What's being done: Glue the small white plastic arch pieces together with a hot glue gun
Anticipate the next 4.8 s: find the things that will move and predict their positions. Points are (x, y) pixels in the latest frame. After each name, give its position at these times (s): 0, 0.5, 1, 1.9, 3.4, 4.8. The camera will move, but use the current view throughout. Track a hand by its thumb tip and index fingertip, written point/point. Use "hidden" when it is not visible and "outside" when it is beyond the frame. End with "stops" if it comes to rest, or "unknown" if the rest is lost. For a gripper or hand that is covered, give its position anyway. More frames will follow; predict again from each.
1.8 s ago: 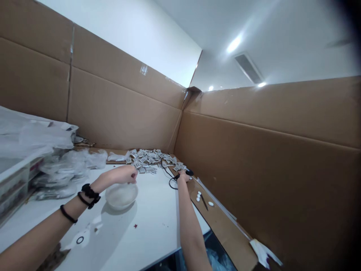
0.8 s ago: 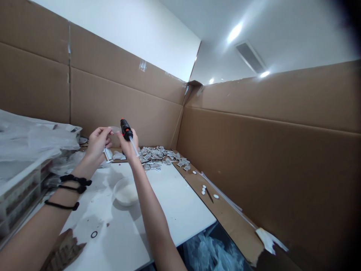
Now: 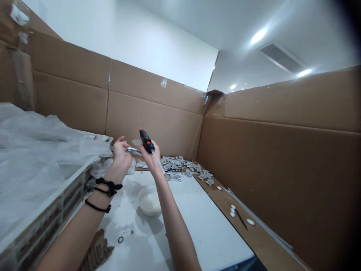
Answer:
black and orange hot glue gun: (146, 141) (147, 143) (152, 141) (159, 141) (159, 141) (166, 140)
white plastic arch piece: (133, 151) (136, 145) (144, 141) (141, 138) stops
left hand: (128, 144)/(122, 139) (130, 144)/(123, 139) (142, 139)/(143, 136) (144, 138)/(145, 136) (141, 134)/(143, 137) (144, 138)/(140, 137)
right hand: (140, 145)/(142, 147) (142, 148)/(144, 147) (147, 144)/(149, 145) (155, 138)/(155, 149) (155, 139)/(159, 152) (162, 137)/(164, 150)

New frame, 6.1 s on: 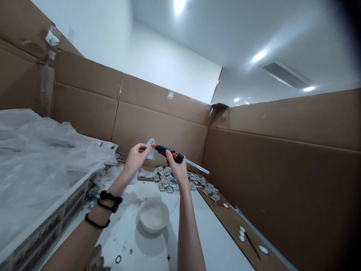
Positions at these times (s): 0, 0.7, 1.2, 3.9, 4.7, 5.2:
black and orange hot glue gun: (168, 153) (169, 153) (166, 150) (160, 147) (167, 150) (168, 148)
small clear plastic bag: hidden hidden hidden hidden (148, 152) (156, 166)
bunch of white plastic arch pieces: hidden hidden hidden hidden (146, 156) (154, 176)
right hand: (167, 150)/(169, 164) (167, 151)/(171, 164) (164, 146)/(162, 157) (155, 148)/(155, 147) (159, 149)/(159, 154) (165, 152)/(165, 155)

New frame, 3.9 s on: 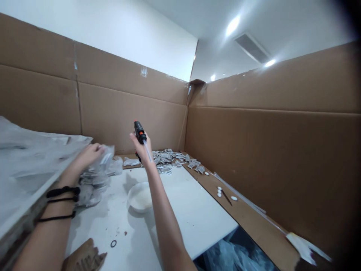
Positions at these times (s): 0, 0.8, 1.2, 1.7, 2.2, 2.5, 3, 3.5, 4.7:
black and orange hot glue gun: (139, 133) (147, 135) (147, 132) (158, 132) (169, 126) (183, 126) (186, 129) (189, 129) (186, 130)
small clear plastic bag: hidden (126, 141) (139, 154) (146, 154) (142, 145) (148, 142) (75, 103) hidden hidden
bunch of white plastic arch pieces: hidden (125, 145) (139, 163) (146, 166) (126, 156) (105, 156) (80, 151) hidden (134, 198)
right hand: (133, 135)/(134, 134) (138, 135)/(139, 140) (145, 137)/(146, 141) (148, 138)/(150, 138) (155, 130)/(157, 124) (167, 128)/(170, 121) (174, 127)/(176, 125) (179, 129)/(178, 128) (176, 132)/(174, 129)

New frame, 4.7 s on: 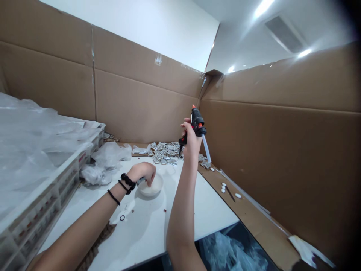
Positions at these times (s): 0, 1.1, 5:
black and orange hot glue gun: (197, 122) (156, 130) (172, 123)
bunch of white plastic arch pieces: (140, 181) (135, 159) (100, 162)
left hand: (147, 184)/(150, 182) (156, 144)/(154, 147) (114, 136)/(122, 139)
right hand: (186, 123)/(185, 120) (152, 137)/(150, 138) (162, 128)/(165, 132)

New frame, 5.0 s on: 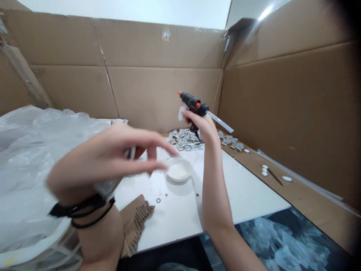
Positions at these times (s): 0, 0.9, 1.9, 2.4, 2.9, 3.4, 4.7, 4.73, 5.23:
black and orange hot glue gun: (193, 104) (193, 109) (165, 119) (191, 106) (181, 106) (179, 104) (178, 112) stops
bunch of white plastic arch pieces: (130, 154) (157, 156) (159, 135) (171, 125) (169, 121) (167, 120) (158, 117) stops
left hand: (137, 127)/(145, 129) (176, 153)/(174, 156) unknown
right hand: (183, 111)/(186, 115) (184, 114)/(186, 117) (161, 130)/(162, 130) (181, 113)/(181, 116) (174, 112)/(177, 113) (174, 109)/(175, 111) (175, 107)/(177, 124) (176, 107)/(177, 124) (176, 107)/(181, 123)

